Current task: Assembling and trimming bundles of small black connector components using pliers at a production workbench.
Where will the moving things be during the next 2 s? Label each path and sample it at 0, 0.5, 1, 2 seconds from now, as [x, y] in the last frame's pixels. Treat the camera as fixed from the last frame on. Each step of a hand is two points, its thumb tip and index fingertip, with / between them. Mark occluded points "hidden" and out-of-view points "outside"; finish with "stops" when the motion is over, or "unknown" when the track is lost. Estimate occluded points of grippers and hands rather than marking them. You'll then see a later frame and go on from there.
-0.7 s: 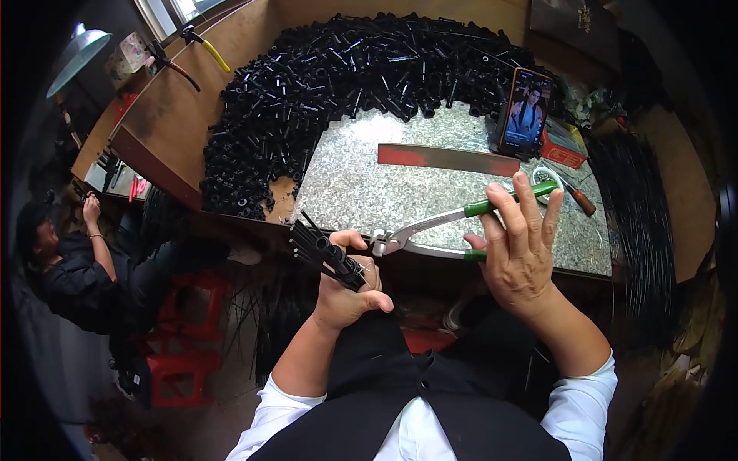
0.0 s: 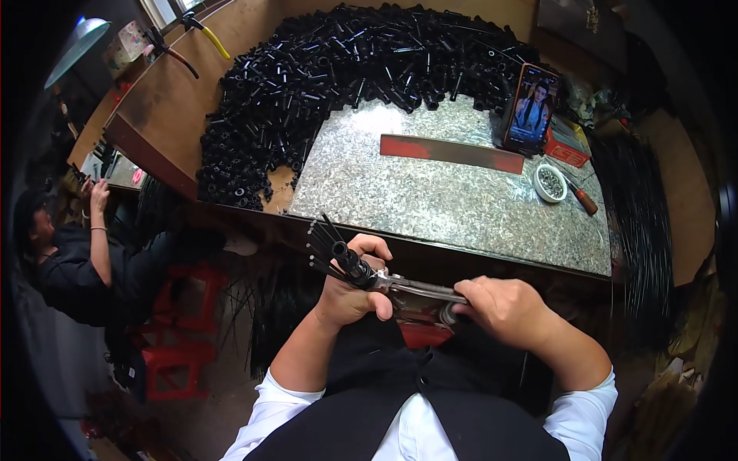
green-handled pliers: [429, 292] [449, 283] [445, 292] [472, 292]
bundle of black ribs with connector: [346, 260] [370, 260] [377, 257] [407, 258]
left hand: [385, 312]/[383, 252] [415, 307]/[406, 262] [418, 315]/[407, 246] [442, 311]/[407, 268]
right hand: [464, 315]/[467, 294] [460, 309]/[458, 266] [462, 310]/[464, 295] [511, 288]/[501, 268]

